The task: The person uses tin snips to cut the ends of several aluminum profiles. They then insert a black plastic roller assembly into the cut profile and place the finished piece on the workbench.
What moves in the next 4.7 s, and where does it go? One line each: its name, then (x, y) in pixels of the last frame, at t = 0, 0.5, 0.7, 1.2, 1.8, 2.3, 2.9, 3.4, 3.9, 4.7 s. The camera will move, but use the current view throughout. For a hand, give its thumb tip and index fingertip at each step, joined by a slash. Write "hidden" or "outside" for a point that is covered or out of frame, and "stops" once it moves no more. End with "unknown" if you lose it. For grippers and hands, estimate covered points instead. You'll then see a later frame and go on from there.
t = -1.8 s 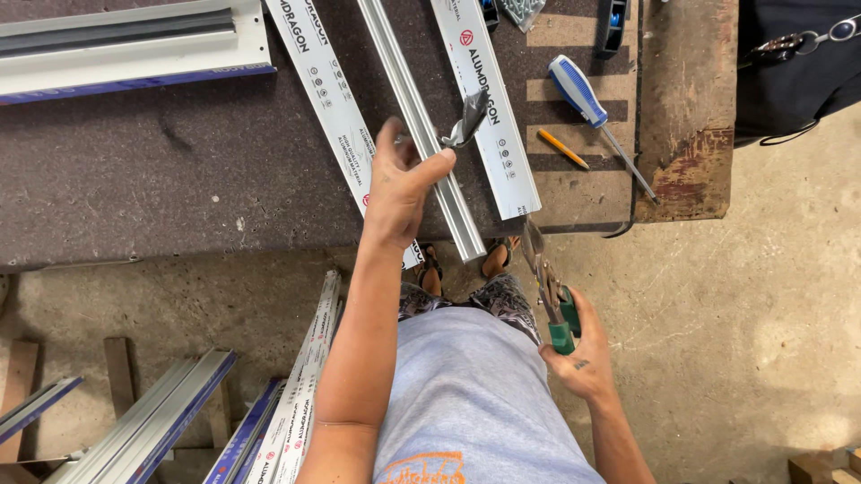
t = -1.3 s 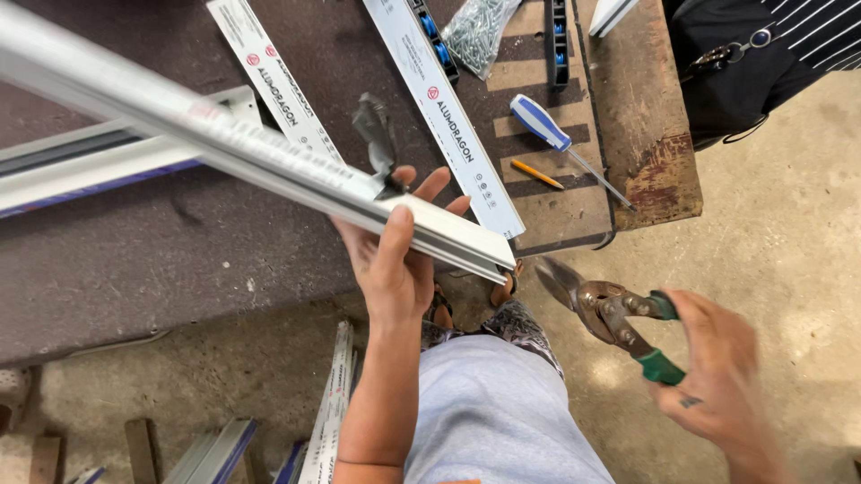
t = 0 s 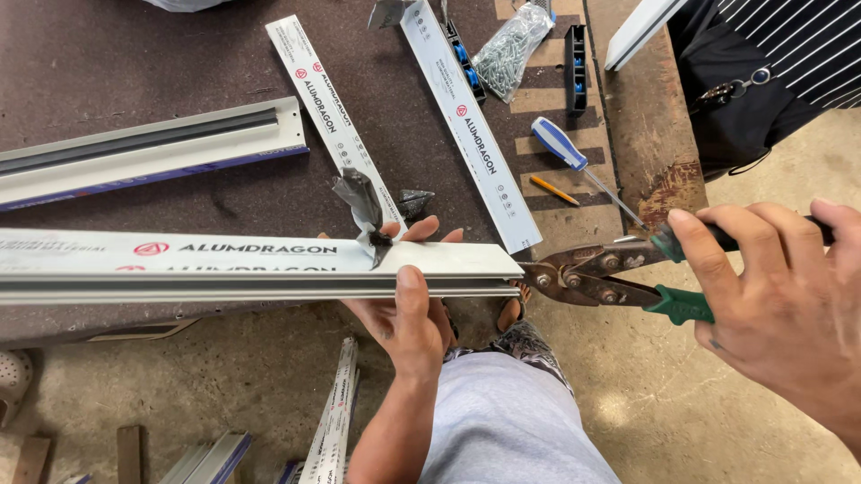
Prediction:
green-handled tin snips: (605, 276) (597, 271) (593, 271) (578, 260) (587, 265) (582, 264) (587, 266) (580, 267) (581, 267) (614, 281)
white Alumdragon aluminum profile: (256, 269) (248, 301) (246, 328) (238, 348) (240, 336) (241, 348) (243, 325) (250, 322) (249, 331) (185, 248)
left hand: (409, 271)/(321, 235) (408, 294)/(308, 257) (407, 307)/(297, 274) (391, 311)/(273, 292) (388, 299)/(259, 286) (399, 304)/(280, 293) (388, 292)/(263, 279) (397, 293)/(270, 281) (403, 296)/(284, 281) (375, 310)/(283, 230)
right hand: (706, 308)/(683, 221) (694, 273)/(675, 212) (671, 241)/(672, 213) (658, 239)/(637, 200) (682, 277)/(654, 202) (674, 257)/(653, 208) (671, 262)/(645, 206) (672, 273)/(639, 211) (672, 263)/(645, 219) (643, 326)/(660, 264)

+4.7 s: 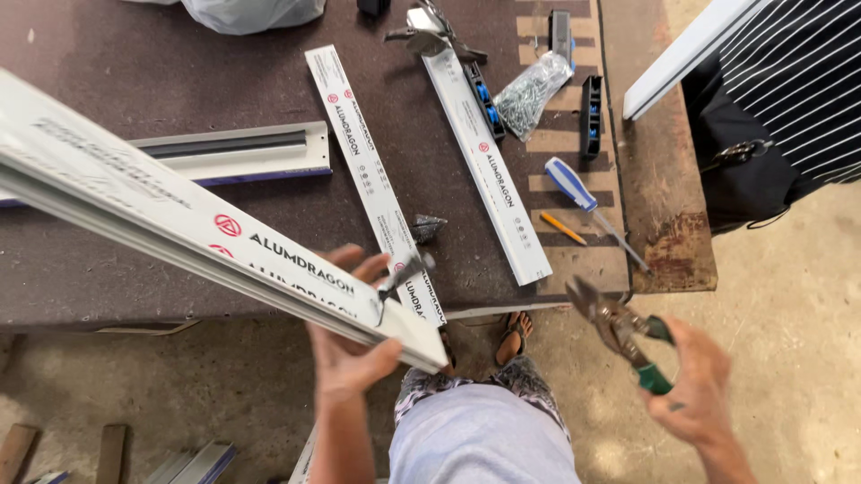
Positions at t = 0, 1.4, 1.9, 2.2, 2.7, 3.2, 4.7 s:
green-handled tin snips: (619, 329) (594, 341) (601, 364) (583, 360) (615, 366) (608, 341) (598, 332)
white Alumdragon aluminum profile: (229, 249) (442, 183) (447, 193) (444, 191) (392, 167) (317, 214) (309, 283)
left hand: (389, 326)/(314, 243) (449, 178)/(452, 183) (498, 281)/(453, 250) (458, 244)/(471, 240) (443, 203)/(426, 191) (416, 263)/(370, 227) (408, 303)/(328, 271)
right hand: (646, 378)/(666, 317) (565, 404)/(576, 360) (569, 416)/(581, 374) (564, 421)/(583, 362) (655, 421)/(669, 343) (670, 366)/(677, 309) (652, 342)/(661, 285)

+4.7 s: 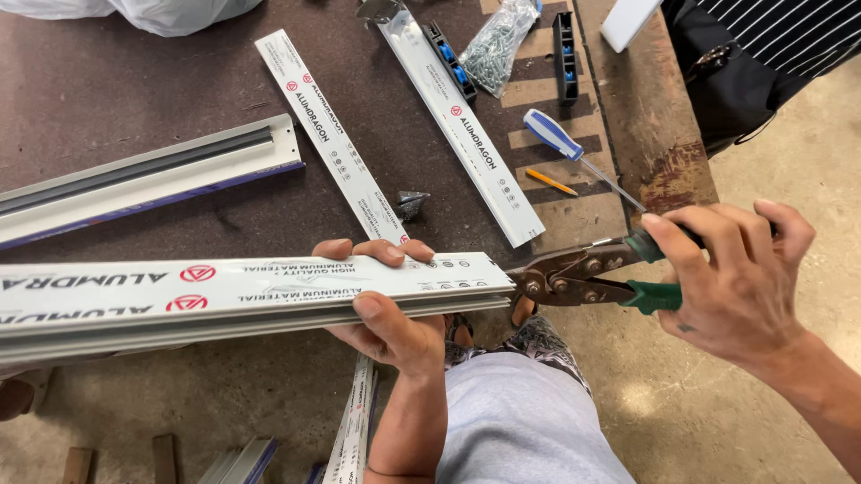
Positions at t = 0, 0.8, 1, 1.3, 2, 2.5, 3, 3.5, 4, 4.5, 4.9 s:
green-handled tin snips: (589, 278) (587, 283) (583, 284) (578, 277) (572, 274) (579, 274) (578, 257) (559, 194) (529, 220) stops
white Alumdragon aluminum profile: (256, 298) (263, 312) (263, 314) (258, 301) (265, 306) (256, 285) (248, 286) (343, 170) (413, 169) (374, 304) (432, 315)
left hand: (368, 298)/(280, 279) (372, 298)/(275, 301) (366, 301)/(267, 307) (357, 295)/(271, 293) (360, 292)/(274, 292) (335, 284)/(260, 274) (325, 288)/(249, 278) (425, 282)/(386, 240) (442, 358)/(408, 301) (346, 318)/(336, 234) (455, 346)/(408, 291)
right hand: (648, 278)/(647, 218) (671, 298)/(647, 227) (666, 298)/(643, 229) (630, 281)/(631, 219) (626, 268)/(628, 225) (639, 268)/(631, 221) (638, 294)/(631, 223) (561, 224)/(600, 165) (424, 172)/(415, 108) (418, 283)/(386, 273) (462, 370)/(450, 271)

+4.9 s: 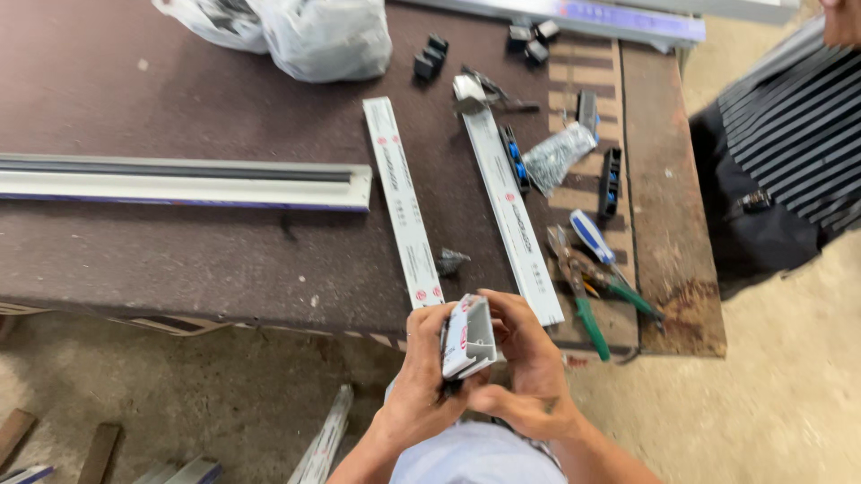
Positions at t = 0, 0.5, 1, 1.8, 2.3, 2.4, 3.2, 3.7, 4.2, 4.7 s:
white Alumdragon aluminum profile: (468, 339) (481, 393) (492, 426) (468, 353) (470, 223) (461, 216) (508, 237) (499, 224) stops
left hand: (477, 376)/(454, 311) (478, 440)/(470, 361) (485, 474)/(477, 391) (469, 384)/(461, 312) (436, 361)/(450, 336) (460, 356)/(471, 341) (530, 309)/(538, 235) (499, 311)/(515, 253) (503, 313)/(509, 257) (501, 312)/(518, 230)
right hand: (486, 392)/(492, 306) (495, 440)/(480, 354) (521, 456)/(504, 391) (461, 407)/(451, 339) (490, 153)/(455, 169) (472, 147)/(437, 163) (526, 328)/(544, 252) (519, 329)/(540, 271) (520, 327)/(536, 272) (538, 334)/(574, 229)

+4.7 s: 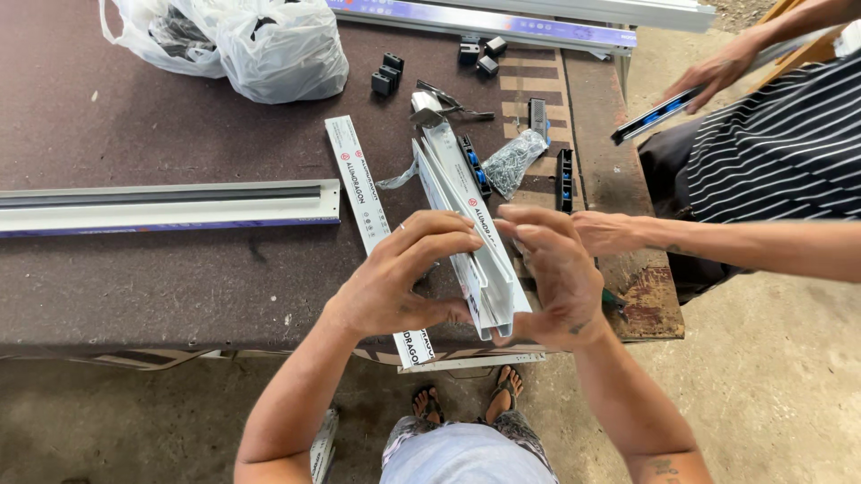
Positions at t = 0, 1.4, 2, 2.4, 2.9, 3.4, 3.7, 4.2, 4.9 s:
white Alumdragon aluminum profile: (464, 242) (443, 208) stops
white Alumdragon aluminum profile: (464, 188) (474, 210) (481, 212) (503, 258) (485, 265) (475, 268) (472, 271) (481, 270) (499, 272)
left hand: (468, 319)/(477, 239) (486, 289)/(486, 277) (525, 319)/(559, 287) (541, 357)/(564, 325) (499, 388)/(502, 337) (490, 390)/(488, 362) (497, 389)/(494, 352) (509, 374)/(499, 310) (518, 402)/(515, 354)
right hand: (501, 336)/(526, 235) (490, 318)/(495, 293) (528, 334)/(555, 297) (550, 431)/(586, 360) (497, 412)/(514, 359) (496, 431)/(508, 377) (506, 439)/(525, 376) (520, 407)/(530, 302) (518, 326)/(508, 266)

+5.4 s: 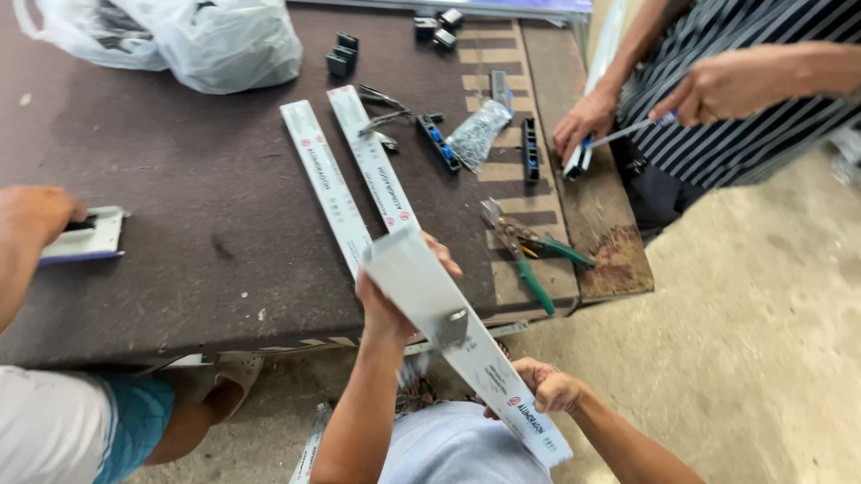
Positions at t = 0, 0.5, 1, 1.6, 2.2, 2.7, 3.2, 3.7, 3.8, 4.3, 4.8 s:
white Alumdragon aluminum profile: (457, 336) (515, 367) (510, 389) (509, 400) (498, 378) (467, 213) (482, 171) stops
white Alumdragon aluminum profile: (336, 202) (336, 202) (336, 202) (336, 202) (336, 202) (336, 202) (354, 229) (374, 243) (378, 246) (385, 277) (384, 292)
left hand: (360, 253)/(431, 246) (509, 402)/(505, 327) (512, 442)/(504, 364) (509, 465)/(489, 387) (507, 436)/(487, 349) (385, 221)/(366, 197) (402, 288)/(360, 263) (402, 295)/(372, 257) (408, 335)/(378, 271) (436, 357)/(433, 307) (427, 364)/(414, 345)
right hand: (542, 409)/(487, 383) (521, 426)/(523, 337) (501, 430)/(510, 360) (502, 455)/(511, 383) (486, 427)/(490, 333) (498, 365)/(503, 337) (487, 253)/(495, 210) (430, 371)/(421, 317) (439, 374)/(435, 298) (456, 375)/(435, 299) (445, 375)/(447, 325)

